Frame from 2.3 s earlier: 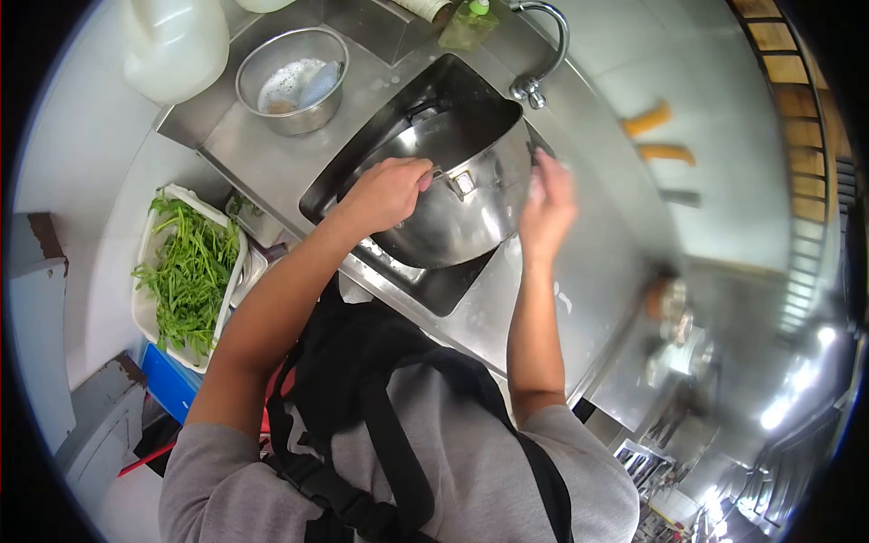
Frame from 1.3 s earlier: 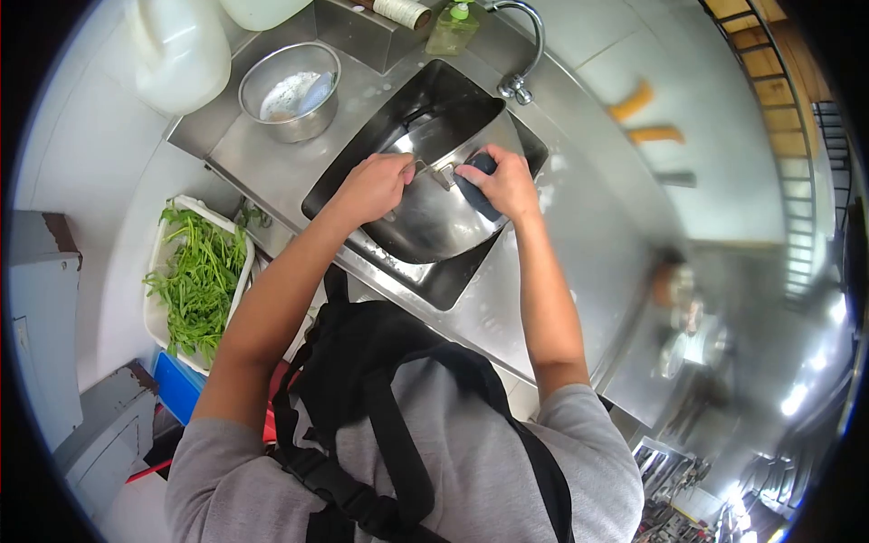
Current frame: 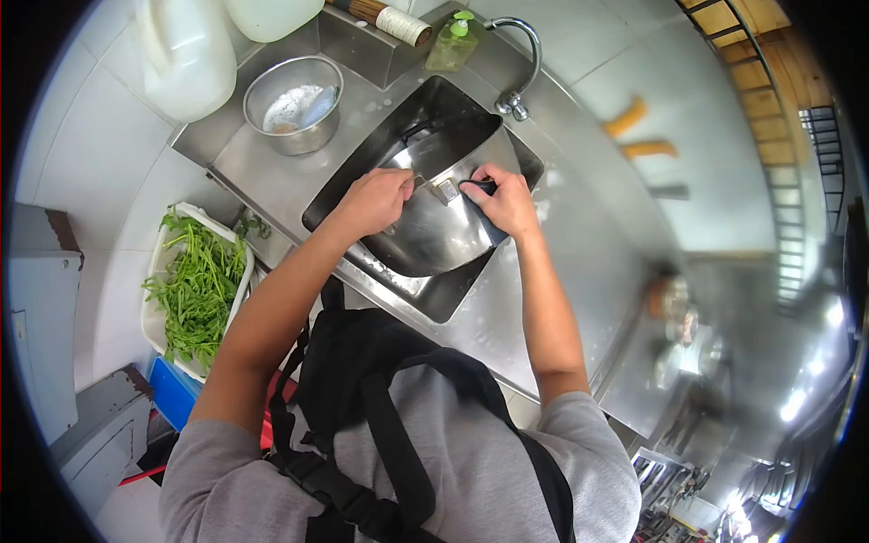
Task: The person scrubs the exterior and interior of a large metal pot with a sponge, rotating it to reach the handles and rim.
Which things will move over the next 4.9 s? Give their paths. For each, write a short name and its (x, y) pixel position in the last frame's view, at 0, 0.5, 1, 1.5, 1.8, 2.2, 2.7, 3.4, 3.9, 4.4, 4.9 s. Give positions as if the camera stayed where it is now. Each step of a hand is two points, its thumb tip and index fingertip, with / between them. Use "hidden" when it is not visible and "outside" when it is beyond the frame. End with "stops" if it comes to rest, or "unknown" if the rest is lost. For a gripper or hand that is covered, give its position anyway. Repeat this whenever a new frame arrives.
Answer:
large stainless steel pot: (434, 197) (427, 194) (426, 193) (428, 193) (428, 193) (428, 191) (430, 191) (439, 188) (461, 193) (469, 196) (472, 196)
dark scouring sponge: (486, 210) (474, 208) (484, 213) (485, 214) (488, 214) (477, 204) (485, 213) (472, 202) (474, 206) (493, 185) (484, 196)
left hand: (397, 185)/(401, 189) (397, 185)/(401, 187) (407, 183)/(403, 185) (401, 187)/(402, 189) (402, 187)/(403, 188) (399, 184)/(400, 186) (402, 183)/(403, 184) (408, 180)/(408, 183) (418, 182)/(419, 186) (429, 188)/(429, 192) (426, 187)/(426, 191)
right hand: (464, 184)/(478, 176) (455, 176)/(469, 174) (456, 178)/(470, 174) (458, 179)/(470, 175) (460, 178)/(471, 175) (454, 175)/(467, 172) (459, 176)/(472, 173) (457, 168)/(470, 170) (467, 168)/(478, 175) (498, 150)/(504, 158) (484, 161)/(491, 169)

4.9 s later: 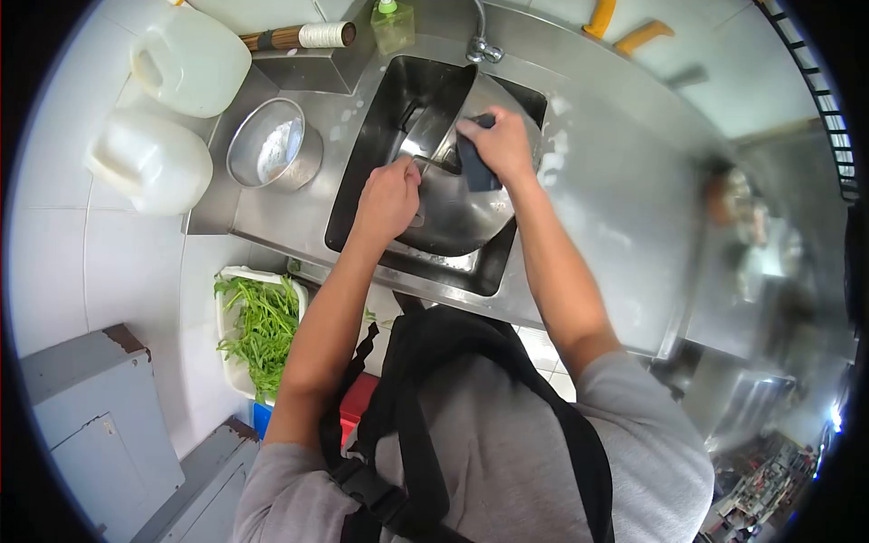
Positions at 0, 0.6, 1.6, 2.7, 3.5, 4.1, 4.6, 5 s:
large stainless steel pot: (459, 163) (461, 165) (458, 165) (458, 165) (464, 162) (468, 159) (481, 160) (482, 160)
dark scouring sponge: (475, 156) (475, 159) (483, 146) (473, 172) (483, 151) (527, 93) (515, 104) (504, 113)
right hand: (458, 122)/(472, 126) (458, 127)/(470, 124) (464, 117)/(476, 117) (444, 148)/(454, 126) (450, 137)/(460, 110) (524, 63)/(537, 57) (480, 113)/(508, 92) (468, 152)/(488, 115)

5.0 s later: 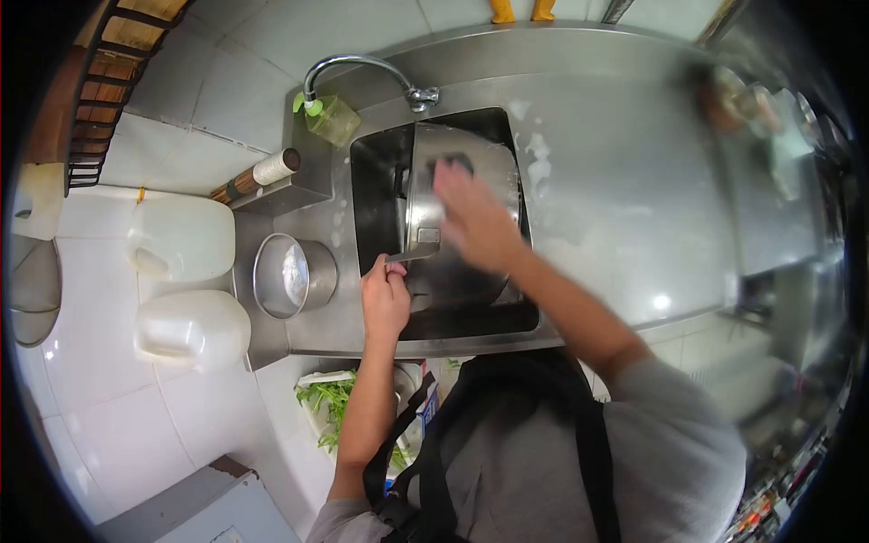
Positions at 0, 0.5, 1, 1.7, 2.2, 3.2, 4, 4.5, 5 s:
large stainless steel pot: (462, 217) (455, 219) (438, 231) (436, 232) (427, 233) (434, 241) (431, 235) (434, 233) (439, 230)
dark scouring sponge: (455, 167) (468, 148) hidden hidden hidden hidden hidden hidden hidden
left hand: (391, 268)/(397, 266) (382, 280)/(388, 278) (372, 312)/(381, 308) (392, 319)/(399, 313) (391, 317)/(397, 310) (402, 326)/(409, 313) (400, 327)/(407, 314) (397, 325)/(404, 311) (397, 325)/(404, 321)
right hand: (441, 222)/(441, 177) (457, 169)/(463, 142) (435, 185)/(438, 153) (389, 263)/(383, 228) (374, 278)/(383, 231) (375, 182)/(377, 160) (339, 158)/(363, 156) (363, 156)/(381, 141) (417, 144)/(426, 131)

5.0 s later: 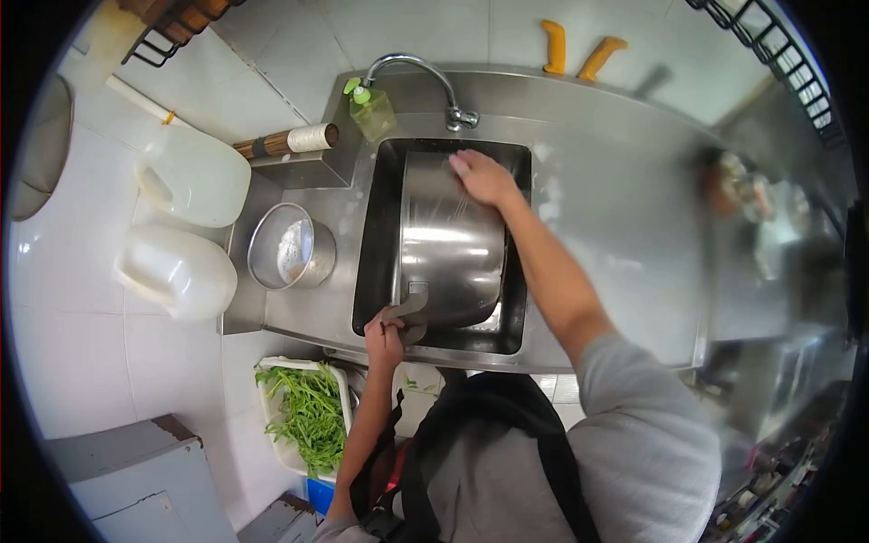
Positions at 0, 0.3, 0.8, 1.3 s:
dark scouring sponge: hidden (464, 279) (517, 189) (595, 303)
left hand: (389, 321)/(396, 319) (388, 321)/(395, 322) (397, 268)/(404, 246) (433, 184)/(411, 184)
right hand: (453, 157)/(461, 149) (448, 315)/(441, 284) (519, 172)/(521, 179) (631, 281)/(599, 270)

